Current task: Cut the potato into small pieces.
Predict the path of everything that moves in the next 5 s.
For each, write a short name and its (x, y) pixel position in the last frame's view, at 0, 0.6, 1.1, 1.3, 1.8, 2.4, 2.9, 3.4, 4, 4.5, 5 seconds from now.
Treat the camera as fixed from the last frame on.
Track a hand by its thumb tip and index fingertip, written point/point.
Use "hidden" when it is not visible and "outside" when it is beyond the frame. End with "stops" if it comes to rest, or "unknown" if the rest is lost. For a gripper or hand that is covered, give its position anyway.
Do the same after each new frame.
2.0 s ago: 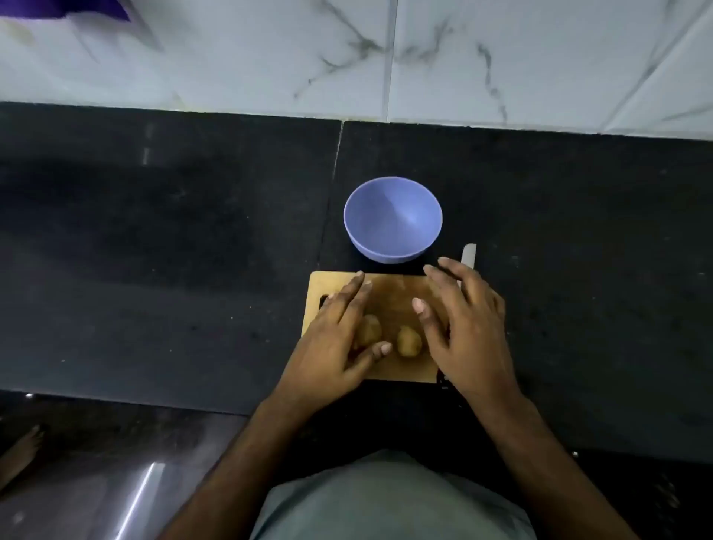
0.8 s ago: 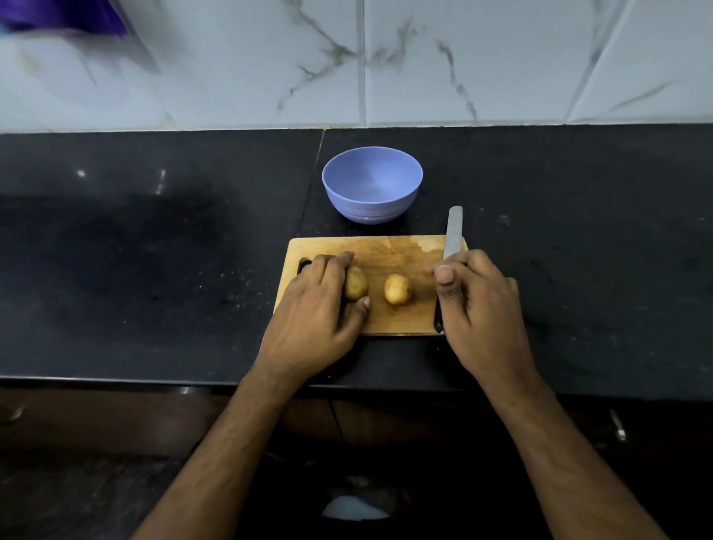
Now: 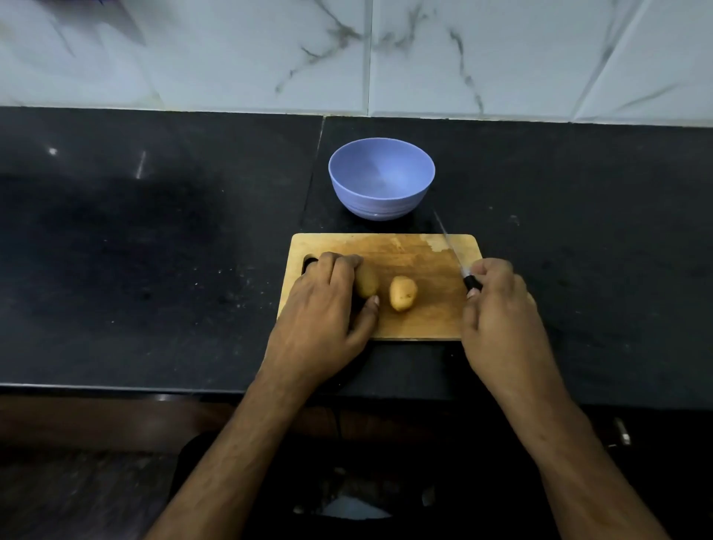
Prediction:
black-handled knife: (459, 261) (406, 239) (415, 227) (407, 233) (402, 255) (389, 280) (383, 291) (375, 285) (407, 319) (390, 305) (414, 298)
brown oval potato: (367, 279) (366, 280) (367, 281) (366, 280) (363, 280) (361, 276) (365, 276) (366, 276) (354, 281) (347, 282) (355, 287)
small round yellow potato: (403, 293) (409, 288) (431, 258) (433, 257) (438, 255) stops
potato half: hidden hidden hidden hidden hidden hidden hidden hidden (369, 276) (370, 275) (401, 266)
left hand: (376, 297)/(360, 264) (376, 297)/(360, 264) (377, 295)/(362, 262) (378, 295)/(362, 259) (369, 302)/(364, 259) (367, 288)/(354, 262) (366, 286)/(353, 275) (364, 291)/(356, 277) (354, 299)/(347, 278) (355, 291)/(341, 253) (352, 297)/(355, 254)
right hand: (471, 292)/(470, 270) (388, 300)/(422, 280) (423, 266)/(439, 252) (409, 271)/(436, 257) (406, 283)/(412, 286) (394, 306)/(403, 324) (398, 312)/(405, 334) (387, 306)/(388, 315) (434, 340)/(448, 364) (403, 319)/(409, 341) (427, 311)/(433, 335)

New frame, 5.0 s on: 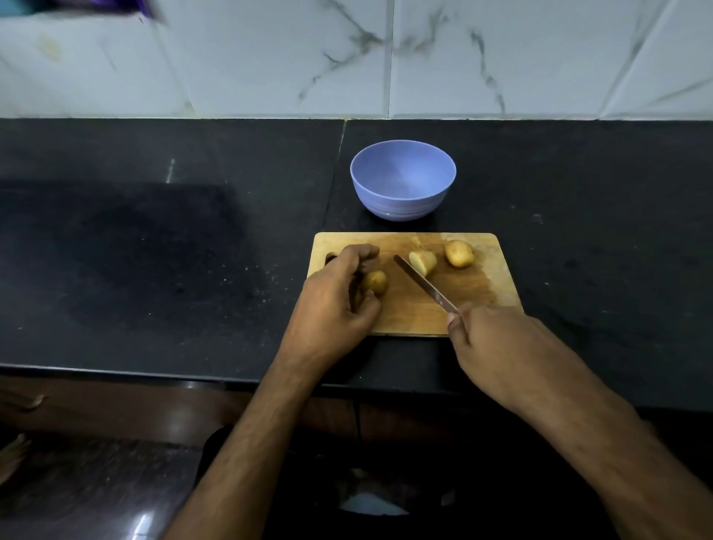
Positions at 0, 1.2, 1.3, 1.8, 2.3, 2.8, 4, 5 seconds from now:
black-handled knife: (435, 294) (408, 300) (417, 310) (428, 302) (404, 303) (411, 317) (387, 304) (393, 317)
left hand: (373, 293)/(376, 250) (379, 285)/(377, 273) (381, 285)/(377, 275) (376, 289)/(370, 281) (375, 288)/(371, 281) (374, 289)/(368, 281) (359, 292)/(362, 289) (364, 296)/(356, 288)
right hand: (447, 307)/(453, 331) (420, 318)/(420, 337) (431, 329)/(436, 357) (439, 318)/(447, 347) (414, 317)/(427, 344) (426, 333)/(439, 361) (405, 325)/(404, 340) (407, 331)/(419, 355)

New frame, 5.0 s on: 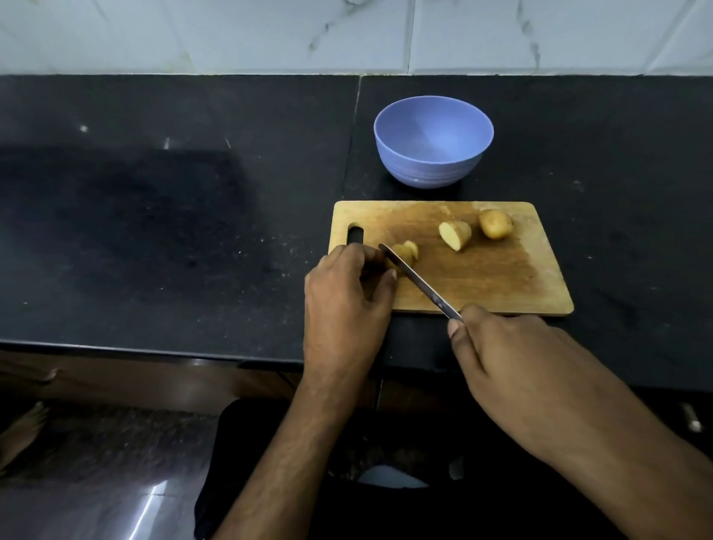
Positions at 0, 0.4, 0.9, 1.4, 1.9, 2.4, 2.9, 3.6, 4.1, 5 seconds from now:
black-handled knife: (432, 294) (426, 292) (423, 295) (438, 311) (436, 306) (428, 308) (435, 319) (458, 328) (468, 328) (563, 301)
left hand: (393, 270)/(385, 262) (388, 270)/(388, 265) (386, 271)/(386, 265) (381, 270)/(376, 244) (376, 276)/(377, 258) (378, 273)/(380, 264) (375, 271)/(380, 269) (389, 298)/(407, 271) (384, 278)/(396, 266) (483, 270)/(484, 266)
right hand: (449, 309)/(461, 335) (442, 305)/(449, 327) (445, 315)/(459, 344) (462, 331)/(477, 362) (454, 322)/(463, 348) (442, 320)/(454, 347) (453, 333)/(480, 373) (480, 334)/(504, 359) (486, 335)/(511, 356) (567, 319)/(601, 361)

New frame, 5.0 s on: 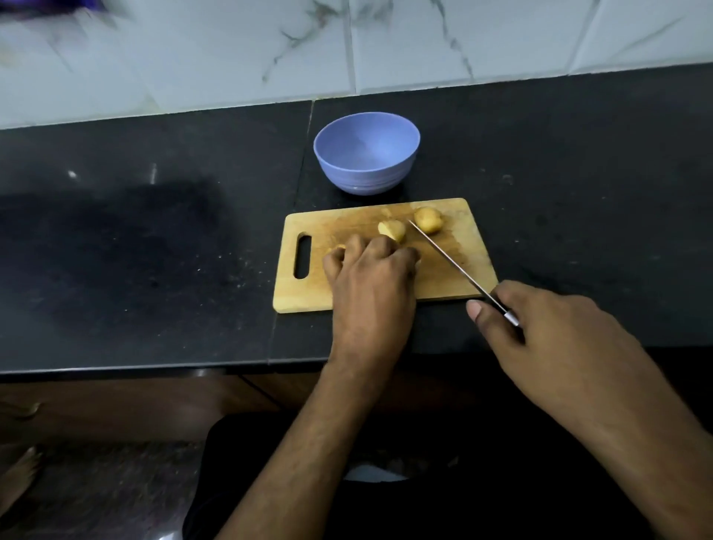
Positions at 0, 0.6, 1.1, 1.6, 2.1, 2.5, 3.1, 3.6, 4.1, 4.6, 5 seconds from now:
black-handled knife: (468, 277) (502, 271) (438, 278) (381, 290) (381, 300) (384, 299) (374, 286) (370, 294) (372, 298) (366, 305) (360, 300)
left hand: (414, 261)/(415, 257) (433, 252)/(447, 239) (366, 256)/(353, 239) (345, 263)/(327, 252) (327, 271)/(327, 263) (328, 277)/(328, 268) (343, 275)/(333, 268) (339, 278)/(328, 271) (340, 278)/(332, 272) (341, 282)/(333, 275) (341, 283)/(332, 279)
right hand: (471, 293)/(506, 326) (502, 286)/(544, 324) (440, 292)/(465, 312) (383, 306)/(416, 325) (383, 316)/(419, 340) (385, 316)/(424, 342) (394, 307)/(405, 323) (390, 307)/(398, 323) (390, 313)/(406, 338) (382, 317)/(400, 348) (373, 310)/(391, 327)

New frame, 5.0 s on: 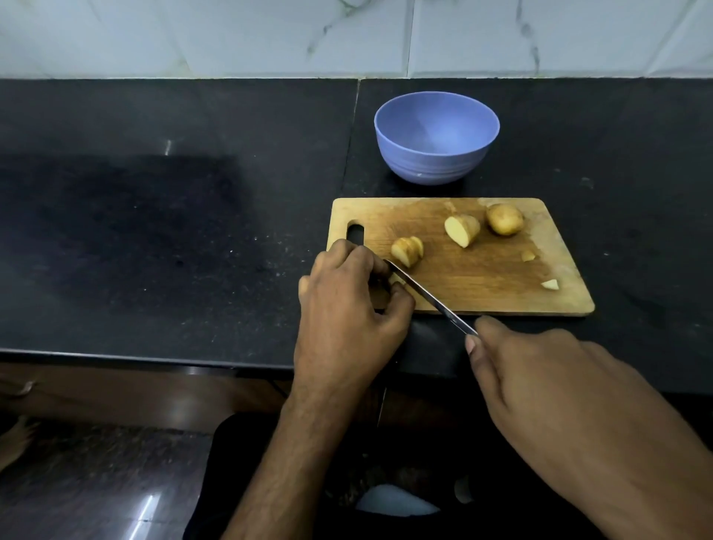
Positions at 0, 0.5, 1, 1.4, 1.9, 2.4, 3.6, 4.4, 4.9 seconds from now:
black-handled knife: (441, 308) (455, 320) (464, 320) (423, 325) (408, 306) (435, 342) (464, 320) (551, 338) (652, 333)
potato slice: (396, 278) (395, 278) (396, 280) (397, 278) (397, 278) (395, 279) (389, 281) (425, 286) (535, 271)
left hand: (406, 283)/(395, 278) (407, 283)/(395, 278) (401, 290)/(386, 280) (397, 290)/(388, 281) (398, 289)/(388, 283) (382, 284)/(379, 259) (406, 285)/(398, 247) (426, 279)/(419, 280) (545, 259)/(536, 259)
right hand: (462, 322)/(478, 345) (477, 331)/(501, 370) (491, 350)/(506, 390) (436, 343)/(442, 375) (415, 319)/(432, 357) (445, 362)/(477, 411) (481, 342)/(497, 385) (567, 358)/(585, 412) (669, 358)/(679, 416)

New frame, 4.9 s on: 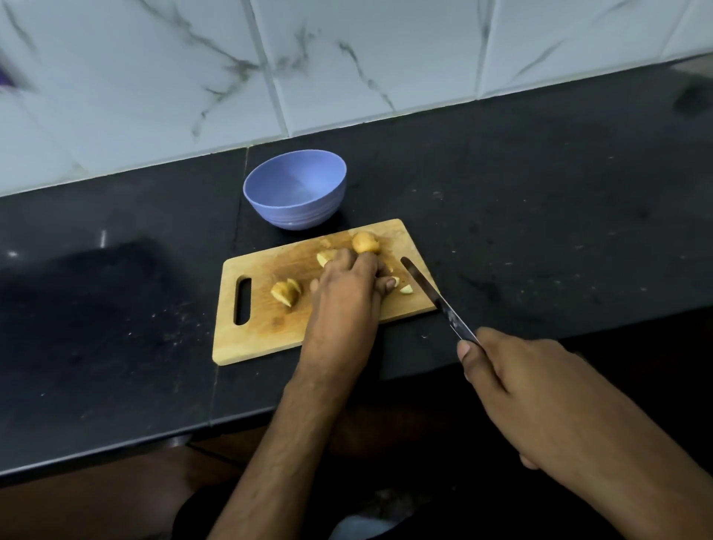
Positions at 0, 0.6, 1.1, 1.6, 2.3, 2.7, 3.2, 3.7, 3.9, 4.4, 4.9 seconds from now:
black-handled knife: (449, 313) (451, 298) (389, 313) (342, 315) (333, 327) (332, 330) (345, 329) (337, 339) (331, 337) (346, 350) (321, 344)
potato slice: hidden hidden hidden hidden (272, 294) (296, 314) (300, 315) (302, 312) (303, 312) (300, 315) (297, 319)
left hand: (391, 271)/(387, 272) (378, 259)/(390, 254) (307, 279)/(293, 262) (299, 293)/(291, 268) (285, 288)/(270, 262) (301, 302)/(299, 301) (299, 320)/(303, 296) (312, 312)/(303, 303) (309, 314)/(303, 306) (309, 314)/(295, 309) (304, 325)/(290, 313)
right hand: (460, 329)/(481, 372) (461, 313)/(488, 354) (396, 325)/(412, 357) (347, 333)/(360, 355) (339, 343)/(355, 369) (338, 347)/(357, 374) (350, 346)/(364, 368) (341, 352)/(351, 369) (337, 349)/(348, 366) (357, 370)/(383, 397) (326, 352)/(355, 384)

